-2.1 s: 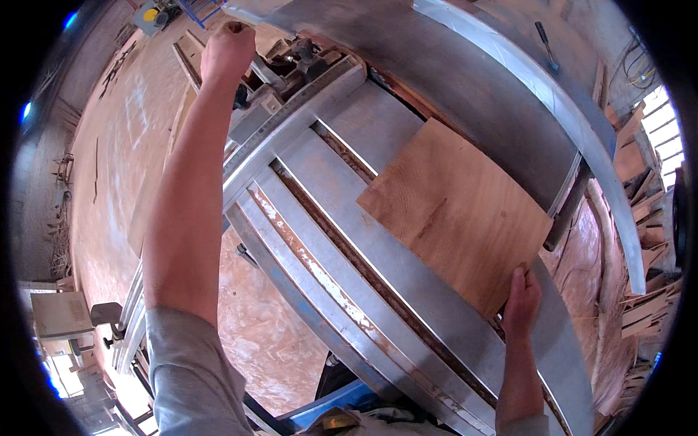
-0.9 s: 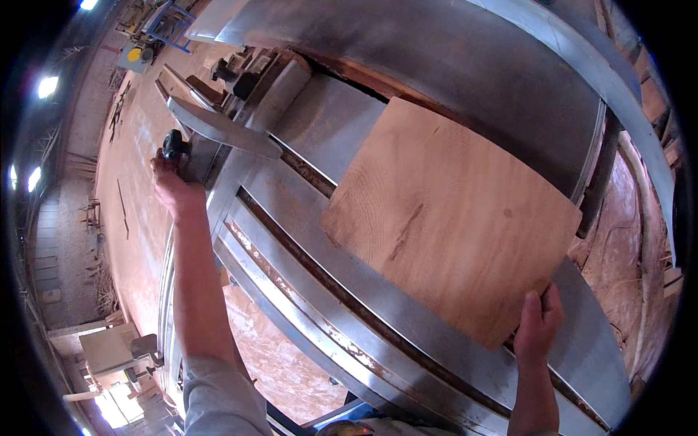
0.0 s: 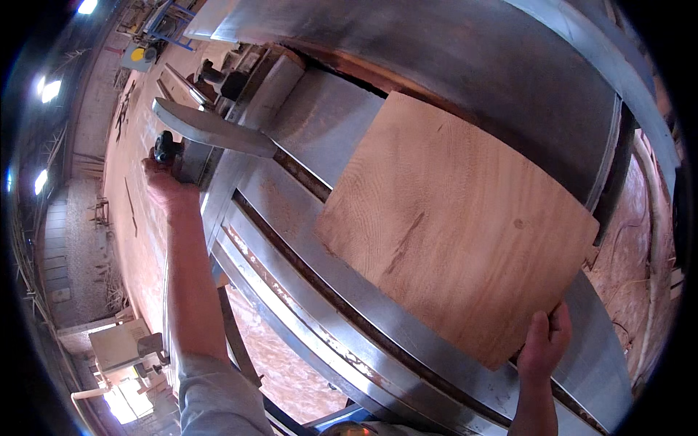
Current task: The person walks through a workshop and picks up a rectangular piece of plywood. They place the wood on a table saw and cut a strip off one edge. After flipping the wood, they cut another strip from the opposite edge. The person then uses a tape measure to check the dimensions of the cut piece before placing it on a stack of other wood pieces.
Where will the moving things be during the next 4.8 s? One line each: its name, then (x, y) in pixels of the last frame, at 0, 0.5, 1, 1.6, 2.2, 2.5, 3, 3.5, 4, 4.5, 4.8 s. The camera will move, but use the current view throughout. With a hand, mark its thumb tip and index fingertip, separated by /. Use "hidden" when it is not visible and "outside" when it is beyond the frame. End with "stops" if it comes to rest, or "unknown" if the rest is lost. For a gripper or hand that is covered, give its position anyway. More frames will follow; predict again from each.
left hand: (144, 164)/(156, 148) (143, 169)/(154, 153) (146, 167)/(157, 155) (144, 169)/(157, 150) (166, 150)/(165, 125) (178, 127)/(171, 137) (176, 135)/(173, 122) (170, 133)/(172, 133) (174, 129)/(170, 132) (166, 124)/(163, 134) (166, 124)/(168, 129)
right hand: (539, 313)/(538, 292) (539, 317)/(537, 296) (540, 314)/(539, 292) (542, 310)/(538, 296) (542, 305)/(538, 290) (543, 302)/(538, 292) (547, 301)/(543, 287) (545, 303)/(541, 291) (541, 310)/(538, 291) (538, 316)/(537, 293) (543, 316)/(541, 296)

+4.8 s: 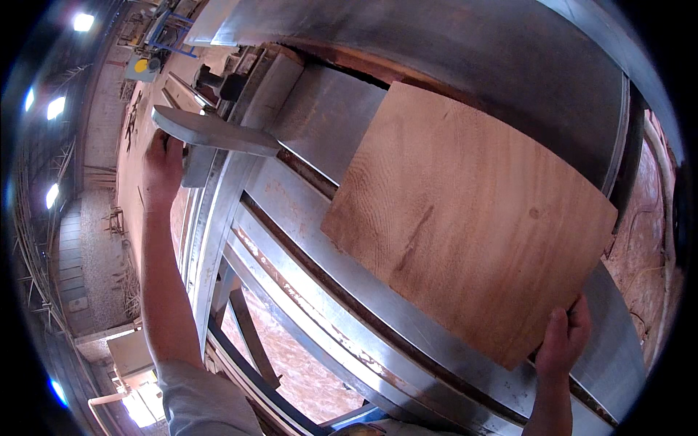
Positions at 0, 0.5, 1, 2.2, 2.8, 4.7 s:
rectangular plywood board: (469, 217) (468, 216) (470, 209) (472, 198) (476, 196) (285, 423)
metal flip stop with black knob: (197, 157) (196, 159) (206, 139) (192, 155) stops
sliding saw table with crosscut fence: (339, 288) (339, 288) (339, 288) (339, 288) (372, 295) outside
left hand: (173, 129)/(176, 135) (175, 127)/(172, 127) (179, 121)/(180, 122) (127, 107)/(141, 108) (197, 204)/(198, 206) (264, 383)/(271, 398)
right hand: (560, 308)/(557, 287) (556, 306)/(552, 289) (555, 291)/(552, 284) (561, 264)/(552, 264) (565, 260)/(552, 252) outside

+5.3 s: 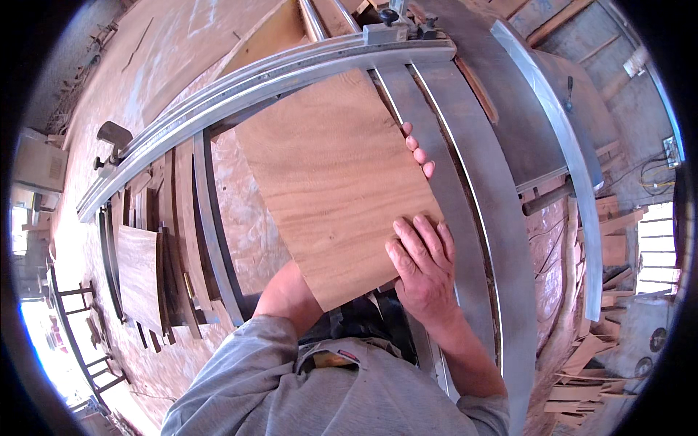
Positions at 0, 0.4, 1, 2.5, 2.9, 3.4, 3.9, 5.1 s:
rectangular plywood board: (338, 185) (334, 188) (446, 170) (459, 107) (459, 105) (464, 108) (460, 107) hidden
sliding saw table with crosscut fence: (452, 202) (452, 202) (452, 202) (386, 177) (422, 167) (422, 167) (422, 167) (449, 288)
left hand: (356, 138)/(404, 123) (344, 166)/(384, 155) (409, 205)/(419, 199) (318, 276)/(310, 286) (402, 189)/(407, 160) (437, 168)/(425, 128) (440, 168)/(426, 127) (304, 294)/(294, 275)
right hand: (400, 258)/(393, 245) (396, 256)/(397, 230) (469, 240)/(461, 226) (467, 143)/(459, 139) (467, 143)/(458, 166) (492, 154)/(504, 149) (485, 158)/(499, 148) (342, 320)/(354, 315)

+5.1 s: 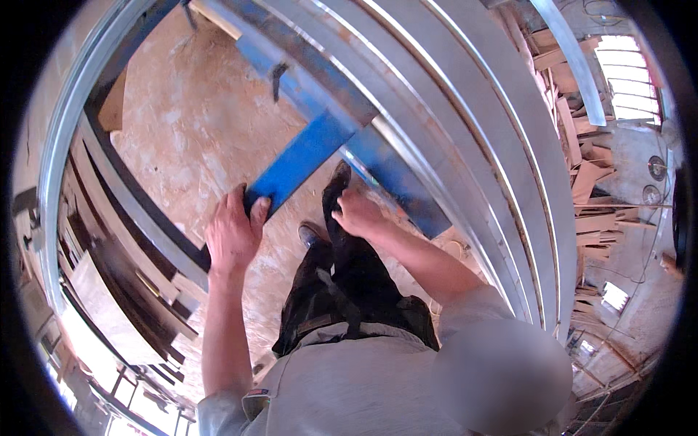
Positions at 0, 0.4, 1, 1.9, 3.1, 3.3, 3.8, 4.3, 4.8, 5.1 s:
sliding saw table with crosscut fence: (442, 98) (445, 92) (358, 11) outside (300, 8) (300, 11) (299, 12) (296, 11) (295, 14) (291, 15)
left hand: (266, 199)/(244, 186) (266, 195)/(244, 202) (266, 199)/(246, 204) (180, 28)/(164, 16) outside outside stops
right hand: (334, 215)/(344, 204) (337, 190)/(351, 167) (332, 198)/(343, 180) outside outside unknown

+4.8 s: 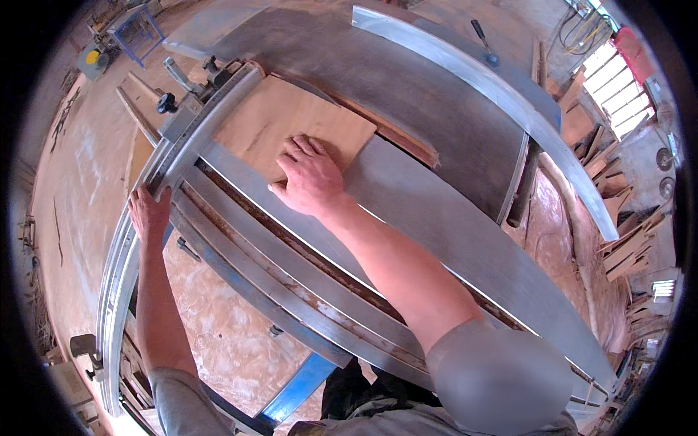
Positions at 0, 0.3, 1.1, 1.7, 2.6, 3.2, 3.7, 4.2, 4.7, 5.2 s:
rectangular plywood board: (293, 128) (293, 128) (293, 129) (283, 130) (283, 144) (444, 231) (516, 189) (465, 268) (456, 241) (444, 232)
sliding saw table with crosscut fence: (284, 231) (280, 230) (281, 229) (286, 220) (294, 212) (303, 231) (324, 238) (326, 246) (310, 242) (288, 234)
left hand: (166, 191)/(145, 184) (165, 191)/(145, 185) (166, 190)/(144, 185) (168, 194)/(149, 186) (172, 190)/(157, 181) (266, 337)/(259, 331) (305, 364)/(288, 358) (305, 365)/(288, 358) (308, 374)/(291, 366) (150, 89)/(154, 92)
right hand: (273, 186)/(284, 156) (273, 183)/(283, 156) (270, 184)/(282, 155) (277, 180)/(290, 161) (298, 171)/(300, 180) (492, 276)/(480, 269) (538, 225)/(529, 216) (523, 276)/(527, 261) (505, 265)/(494, 253) (503, 265)/(495, 257)

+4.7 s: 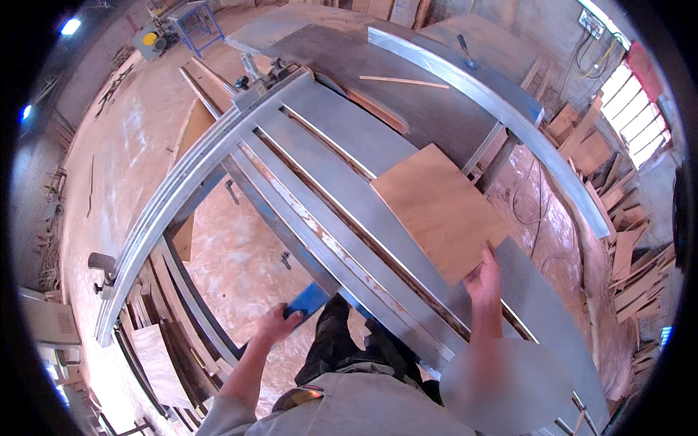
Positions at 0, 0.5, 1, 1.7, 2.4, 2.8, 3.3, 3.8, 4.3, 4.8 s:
rectangular plywood board: (442, 211) (440, 212) (439, 221) (436, 202) (351, 117) (345, 113) (345, 114) (343, 118) (340, 113) (335, 110)
sliding saw table with crosscut fence: (328, 205) (312, 187) (312, 187) (312, 201) (306, 203) (303, 203) (301, 205) (296, 209) (300, 204) (298, 204)
left hand: (300, 317)/(288, 311) (230, 67)/(230, 71) (245, 51)/(241, 55) (217, 131)/(210, 140) (214, 132)/(206, 139) stops
right hand: (487, 242)/(479, 234) (486, 242)/(482, 239) (485, 249)/(478, 246) (484, 232)/(481, 229) (385, 125)/(386, 127) (372, 122)/(368, 127) (372, 126)/(390, 144) (393, 111)/(400, 114) (377, 105)/(384, 102) (354, 109)/(367, 105)

